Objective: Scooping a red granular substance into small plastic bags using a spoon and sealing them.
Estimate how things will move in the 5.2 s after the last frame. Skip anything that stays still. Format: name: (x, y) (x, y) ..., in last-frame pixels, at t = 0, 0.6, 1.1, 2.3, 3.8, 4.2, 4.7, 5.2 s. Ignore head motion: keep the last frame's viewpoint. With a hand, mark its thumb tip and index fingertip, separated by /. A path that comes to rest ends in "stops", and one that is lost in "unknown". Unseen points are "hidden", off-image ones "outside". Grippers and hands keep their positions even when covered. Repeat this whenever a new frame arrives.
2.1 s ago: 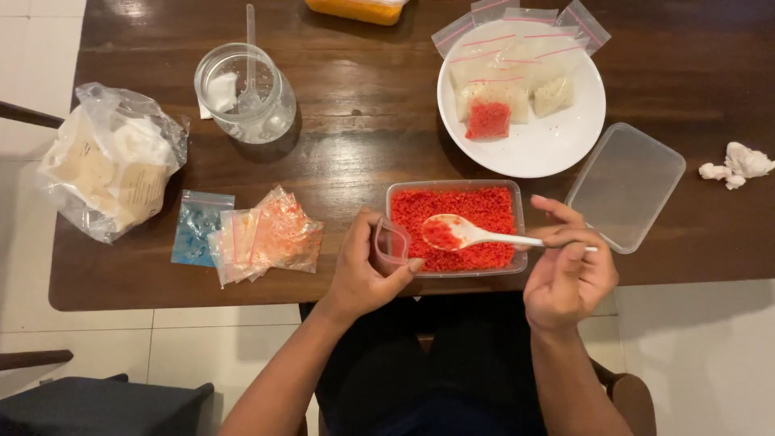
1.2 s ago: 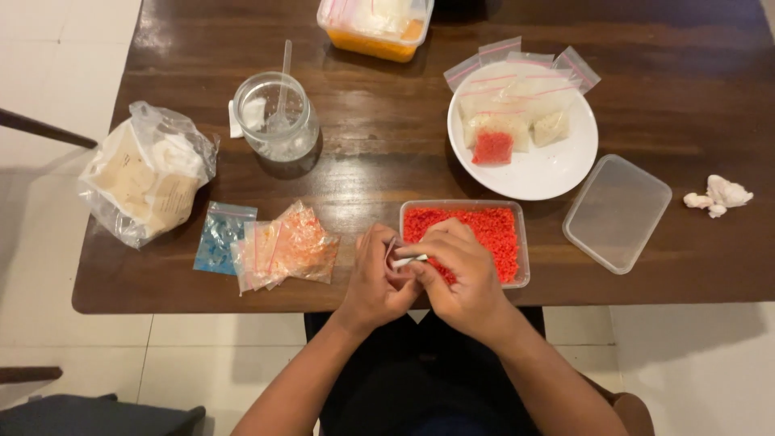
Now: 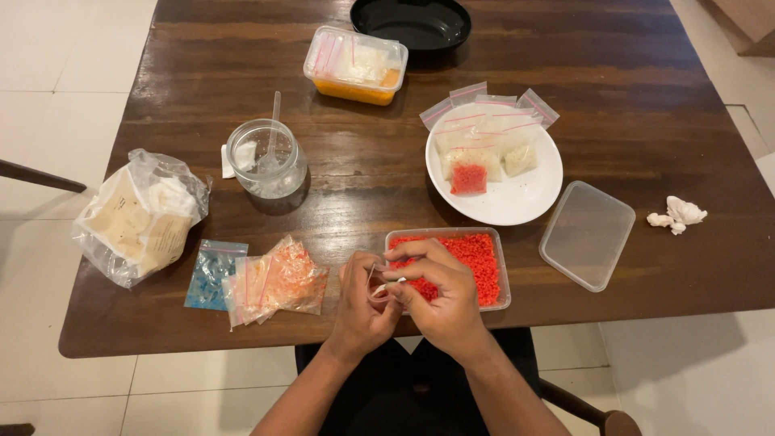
white plastic spoon: (386, 287) (385, 288) (390, 280) (393, 278) (390, 281) (385, 289) (386, 288) (402, 275)
right hand: (385, 283)/(381, 272) (385, 281)/(383, 273) (394, 273)/(383, 266) (400, 268)/(387, 265) (394, 274)/(385, 266) (386, 282)/(390, 275) (389, 281)/(395, 273) (424, 269)/(417, 263)

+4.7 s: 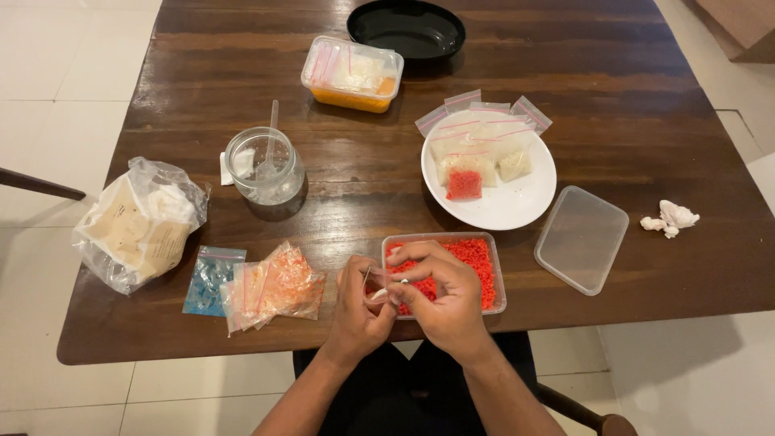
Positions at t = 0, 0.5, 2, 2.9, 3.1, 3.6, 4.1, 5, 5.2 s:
white plastic spoon: (383, 292) (398, 278) (466, 283) (469, 264) (455, 265) (420, 277) (382, 286) (394, 291) (395, 291)
left hand: (401, 294)/(382, 280) (401, 294)/(379, 279) (395, 292)/(374, 276) (403, 292)/(374, 271) (411, 300)/(379, 274) (417, 304)/(382, 277) (404, 292)/(382, 281) stops
right hand: (386, 285)/(391, 277) (419, 272)/(413, 266) (522, 271)/(508, 276) (545, 261)/(528, 266) (535, 252)/(515, 258) (468, 266)/(458, 269) (376, 288)/(373, 283) (402, 288)/(396, 282) (405, 286)/(401, 279)

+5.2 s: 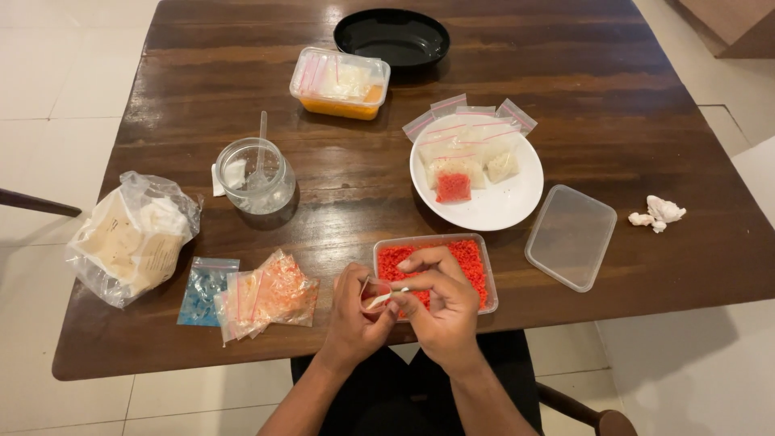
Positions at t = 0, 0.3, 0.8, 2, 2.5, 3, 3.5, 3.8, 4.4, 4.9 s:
white plastic spoon: (386, 296) (387, 294) (386, 293) (389, 287) (387, 294) (386, 295) (388, 287) (386, 295) (388, 293) (466, 267)
right hand: (395, 291)/(392, 284) (398, 289)/(394, 282) (396, 287)/(394, 281) (404, 280)/(393, 273) (397, 286)/(396, 279) (395, 286)/(399, 286) (399, 284)/(394, 275) (396, 285)/(400, 285) (400, 285)/(399, 278) (532, 247)/(522, 250)

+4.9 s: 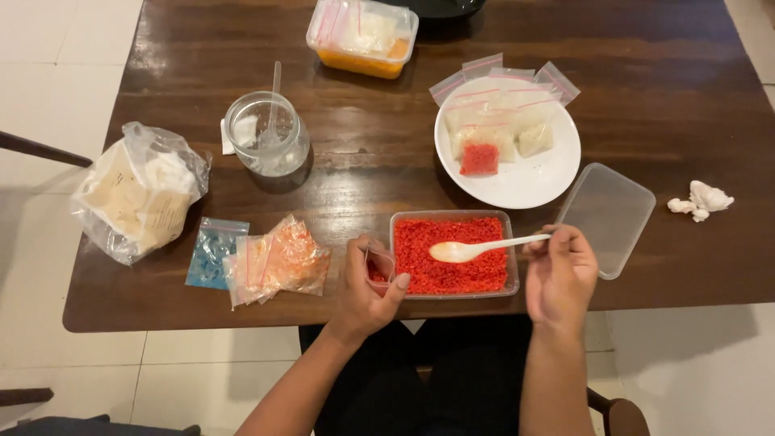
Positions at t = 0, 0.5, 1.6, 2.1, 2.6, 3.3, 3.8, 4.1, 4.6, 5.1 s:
white plastic spoon: (488, 246) (484, 250) (464, 253) (463, 249) (477, 249) (429, 262) (394, 267) (401, 274) stops
small clear zip bag: (379, 268) (378, 267) (380, 267) (380, 266) (390, 271) (395, 273) (381, 275) (388, 276) stops
left hand: (408, 274)/(384, 261) (406, 273)/(385, 259) (412, 277)/(383, 260) (414, 278)/(381, 260) (425, 286)/(384, 264) (428, 289)/(387, 264) (414, 272)/(384, 258) (415, 277)/(388, 264) stops
right hand: (563, 230)/(551, 232) (548, 231)/(536, 239) (519, 261)/(503, 264) (530, 261)/(511, 263) (566, 250)/(542, 254) (480, 250)/(468, 254) (392, 265)/(386, 257) (406, 270)/(403, 260) (405, 270)/(404, 259) (407, 267)/(407, 255)

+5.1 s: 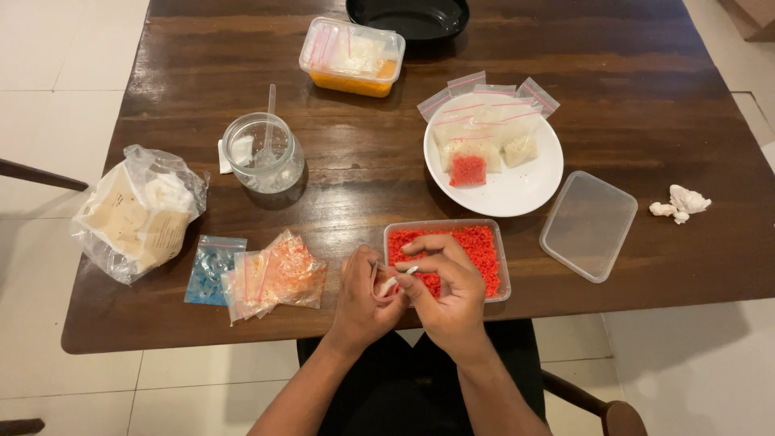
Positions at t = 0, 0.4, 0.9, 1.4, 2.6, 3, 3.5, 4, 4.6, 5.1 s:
white plastic spoon: (396, 279) (397, 274) (399, 272) (404, 269) (403, 277) (405, 267) (403, 269) (402, 273) (475, 245) (434, 256)
small clear zip bag: (384, 286) (382, 286) (382, 286) (383, 284) (383, 283) (383, 280) (381, 282) (380, 280) (370, 272) (363, 273)
left hand: (412, 287)/(386, 273) (413, 287)/(384, 272) (415, 287)/(384, 271) (414, 286)/(382, 271) (415, 287)/(383, 272) (414, 286)/(381, 269) (413, 284)/(381, 270) (412, 283)/(379, 269) (403, 277)/(373, 267) (393, 274)/(369, 265)
right hand: (397, 274)/(397, 263) (407, 264)/(397, 259) (409, 264)/(401, 259) (415, 263)/(406, 259) (411, 266)/(409, 260) (420, 256)/(406, 252) (420, 257)/(409, 253) (416, 262)/(411, 257) (532, 252)/(520, 252) (465, 282)/(462, 280)

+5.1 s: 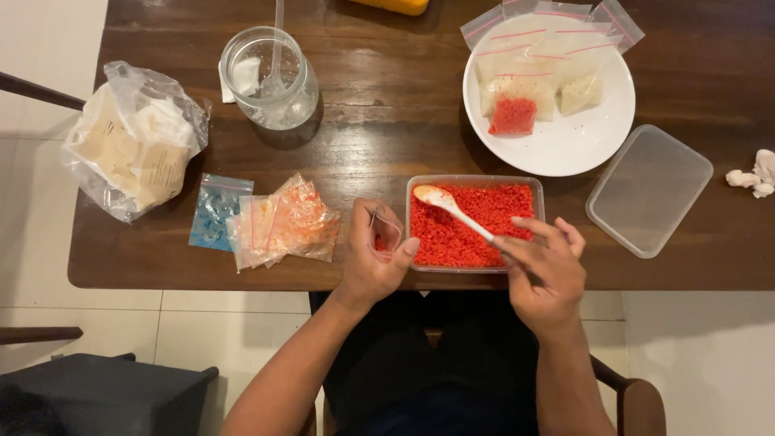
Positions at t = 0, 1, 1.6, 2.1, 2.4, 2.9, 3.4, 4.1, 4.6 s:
white plastic spoon: (466, 219) (510, 227) (501, 231) (522, 226) (510, 241) (490, 247) (485, 249) (502, 229) (481, 239)
small clear zip bag: (384, 234) (384, 232) (403, 228) (408, 230) (405, 233) (401, 234) (402, 231) (412, 237) (410, 243)
left hand: (418, 238)/(390, 224) (418, 238)/(388, 222) (434, 242)/(402, 218) (440, 250)/(400, 218) (436, 250)/(401, 220) (438, 252)/(396, 225) (436, 246)/(400, 217) (444, 256)/(405, 226) (441, 259)/(404, 227)
right hand: (500, 252)/(495, 250) (565, 251)/(555, 240) (550, 246)/(542, 236) (562, 242)/(554, 235) (552, 254)/(541, 253) (532, 262)/(515, 260) (524, 258)/(508, 257) (558, 244)/(536, 244) (534, 249)/(515, 248)

